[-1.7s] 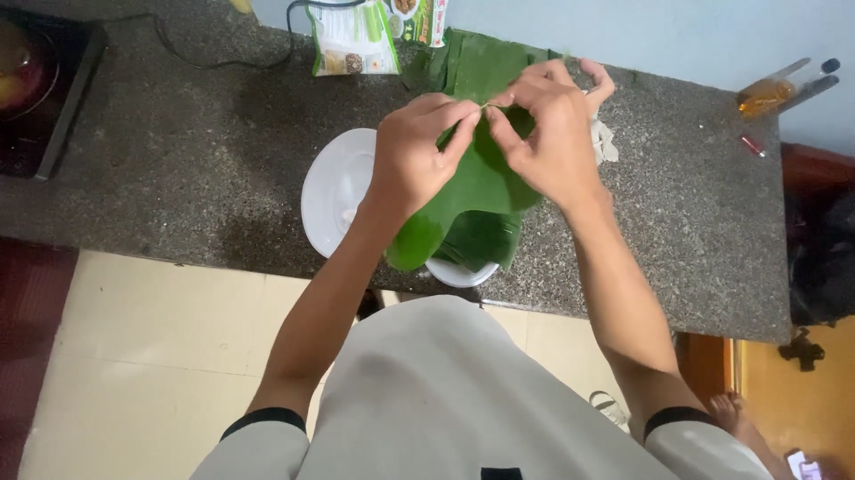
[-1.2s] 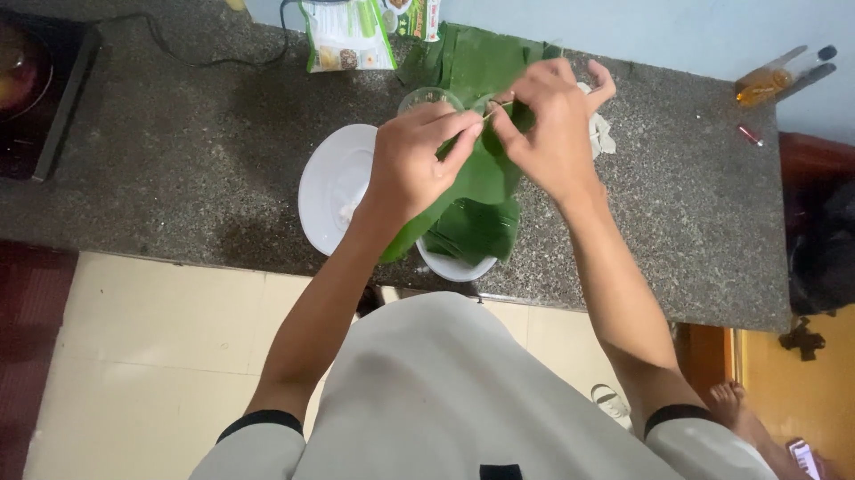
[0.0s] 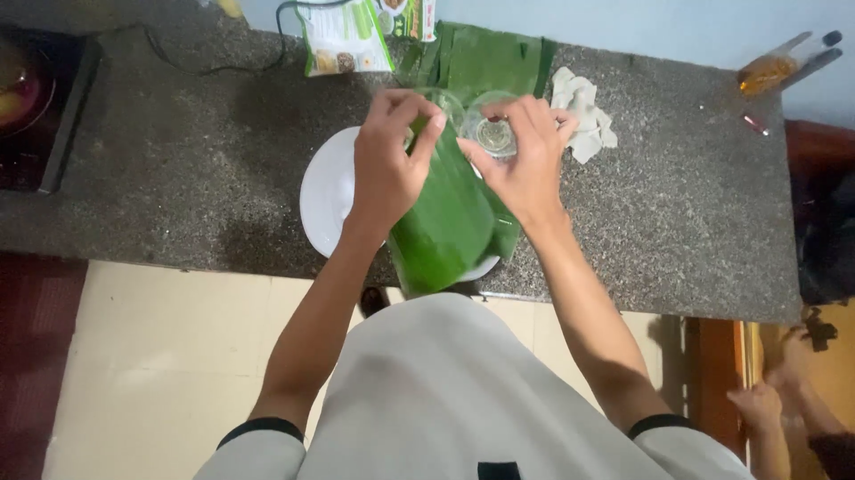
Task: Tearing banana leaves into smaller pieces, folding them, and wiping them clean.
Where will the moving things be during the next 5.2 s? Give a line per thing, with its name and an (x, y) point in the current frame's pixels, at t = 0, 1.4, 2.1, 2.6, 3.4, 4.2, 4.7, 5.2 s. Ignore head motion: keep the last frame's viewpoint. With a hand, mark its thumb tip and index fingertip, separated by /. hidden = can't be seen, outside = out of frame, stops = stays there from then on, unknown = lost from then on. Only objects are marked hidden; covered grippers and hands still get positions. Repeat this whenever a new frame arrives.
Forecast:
large banana leaf: (444, 220) (441, 218) (367, 203) (357, 195) (404, 219) (413, 228) (438, 234) (304, 159)
square banana leaf piece: hidden (498, 134) (530, 151) (537, 159) (524, 179) (497, 206) (511, 201) (489, 215)
left hand: (437, 114)/(435, 121) (426, 119)/(427, 125) (318, 110)/(322, 117) (316, 89)/(310, 76) (430, 132)/(417, 152) (408, 123)/(403, 160) (432, 122)/(392, 171) (411, 143)/(393, 168)
right hand: (450, 145)/(480, 119) (531, 112)/(526, 124) (583, 123)/(583, 143) (585, 126)/(582, 135) (571, 119)/(564, 118) (558, 165)/(550, 162) (568, 169)/(557, 166) (545, 186)/(542, 186)

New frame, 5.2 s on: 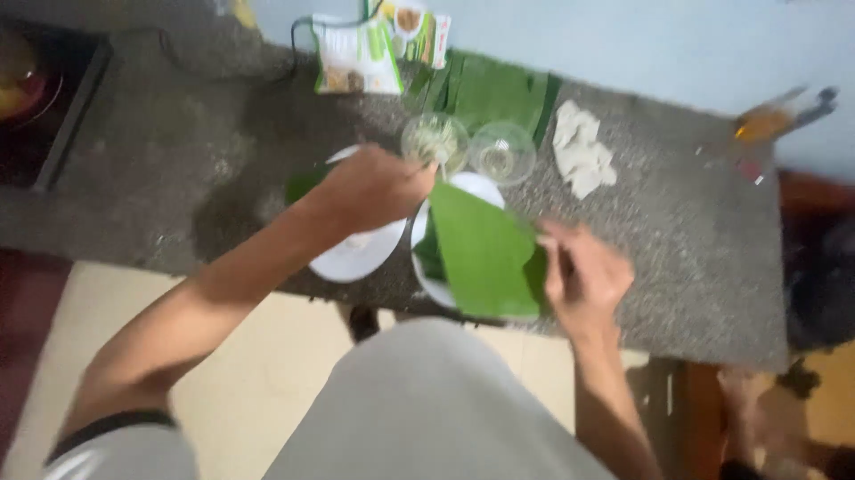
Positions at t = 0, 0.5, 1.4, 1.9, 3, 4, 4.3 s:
large banana leaf: (307, 184) (292, 161) (366, 175) (432, 193) (492, 220) (486, 231) (489, 235)
square banana leaf piece: (488, 253) (528, 243) (477, 228) stops
left hand: (415, 175)/(395, 199) (298, 80)/(270, 122) (348, 95)/(319, 147) (398, 98)/(372, 143) (475, 134)/(474, 134) (480, 151)/(482, 160) (466, 154)/(469, 160)
right hand: (545, 231)/(542, 231) (578, 211)/(573, 220) (488, 170)/(478, 186) (435, 161)/(459, 176) (505, 170)/(496, 156) (490, 157)/(481, 163) (496, 164)/(491, 166)

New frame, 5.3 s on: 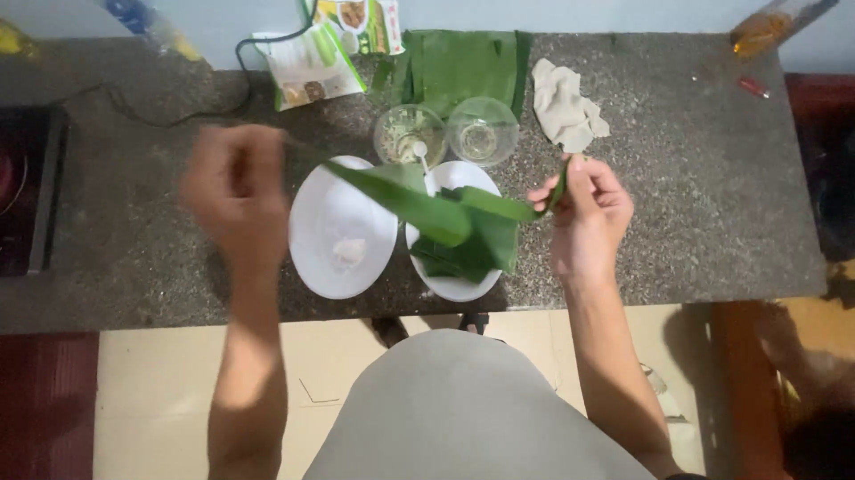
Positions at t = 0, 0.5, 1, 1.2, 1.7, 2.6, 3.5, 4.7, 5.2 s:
large banana leaf: (407, 203) (226, 162) (199, 172) (198, 181) (261, 185) (386, 192) (533, 216) (465, 221) (449, 220)
narrow banana leaf strip: (514, 209) (560, 194) (460, 220) (432, 213) (371, 197) hidden (327, 217) stops
left hand: (271, 129)/(280, 144) (100, 136)/(123, 143) (67, 133)/(89, 139) (43, 146)/(29, 150) unknown
right hand: (574, 162)/(563, 164) (587, 156)/(579, 161) (493, 205)/(492, 205) (475, 212)/(479, 209) (415, 201)/(420, 202) (400, 129)/(414, 140) (533, 107)/(524, 84) (468, 162)/(477, 147) (470, 162)/(477, 142)

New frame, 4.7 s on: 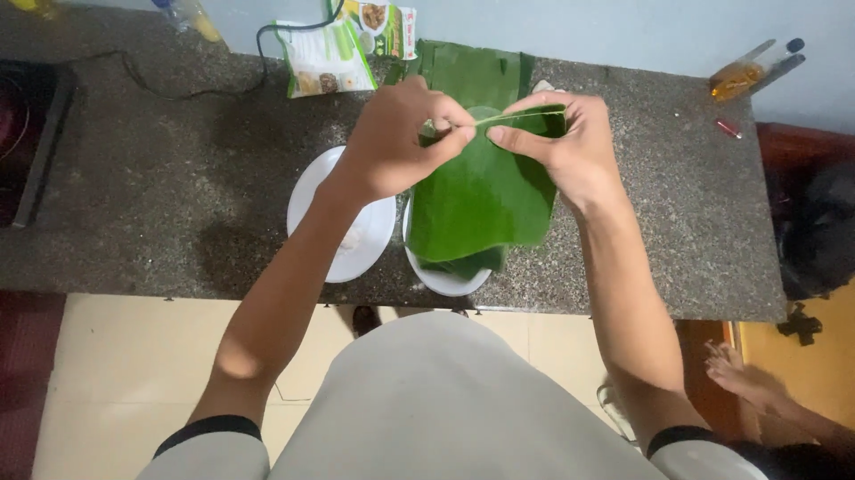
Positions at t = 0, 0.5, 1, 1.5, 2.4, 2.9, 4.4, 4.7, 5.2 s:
large banana leaf: (481, 189) (468, 185) (444, 184) (452, 189) (452, 211) (458, 223) (409, 180) (381, 154) (375, 146)
left hand: (473, 128)/(474, 136) (452, 129)/(442, 151) (455, 132)/(441, 150) (452, 130)/(446, 145) (459, 147)/(455, 155) (458, 146)/(461, 152) (389, 113)/(392, 114) (371, 103)/(373, 97) (364, 94)/(369, 94)
right hand: (490, 134)/(499, 121) (492, 133)/(500, 117) (472, 145)/(466, 128) (469, 132)/(470, 135) (467, 165)/(469, 156) (456, 158)/(474, 156) (552, 140)/(545, 141) (552, 147)/(546, 149) (551, 151)/(545, 149)

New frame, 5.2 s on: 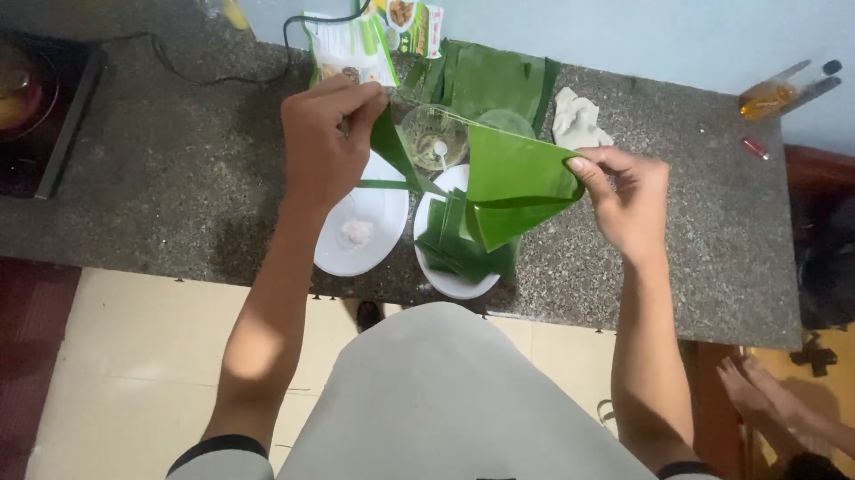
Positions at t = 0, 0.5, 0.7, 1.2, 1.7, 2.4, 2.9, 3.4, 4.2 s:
large banana leaf: (393, 147) (384, 208) (377, 212) (286, 172) (190, 173) (284, 185) (508, 36) (591, 6) (501, 70)
square banana leaf piece: (518, 181) (508, 217) (504, 222) (559, 217) (545, 205) (485, 229) (480, 244) stops
left hand: (385, 94)/(391, 94) (390, 109)/(394, 111) (384, 105)/(389, 107) (235, 75)/(250, 89) (99, 107)/(104, 101) (204, 96)/(222, 103) outside outside (464, 57)/(466, 57)
right hand: (571, 163)/(565, 161) (554, 179)/(548, 178) (551, 184)/(547, 182) (619, 188)/(616, 194) (589, 200)/(585, 206) (440, 251)/(439, 220) (502, 60)/(521, 50) (585, 34)/(584, 35) (559, 86)/(582, 90)

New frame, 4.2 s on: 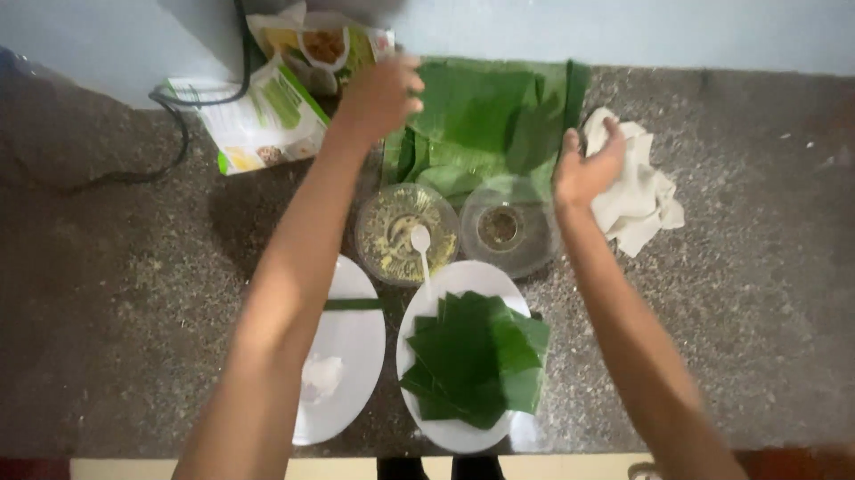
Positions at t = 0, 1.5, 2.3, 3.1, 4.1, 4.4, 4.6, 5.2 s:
square banana leaf piece: (465, 324) (465, 324) (465, 324) (465, 324) (465, 324) (477, 320) (477, 316) (483, 315)
square banana leaf piece: (478, 357) (478, 357) (418, 358) (440, 329) (390, 383) (351, 360) (298, 346) (285, 266)
off-white wiping cloth: (635, 184) (485, 372) (463, 304) (480, 362) (559, 407) (517, 413) stops
left hand: (416, 98)/(420, 94) (434, 344)/(417, 351) (394, 378)/(382, 380) (433, 378)/(431, 381) (338, 425)/(334, 431) (307, 391)/(300, 397) (256, 385)/(242, 391) (242, 272)/(202, 267)
right hand: (572, 123)/(609, 121) (490, 376)/(500, 366) (465, 310)/(466, 297) (480, 390)/(481, 377) (581, 363)/(582, 347) (498, 360)/(520, 359) (506, 357)/(519, 358) (524, 354)/(529, 351)

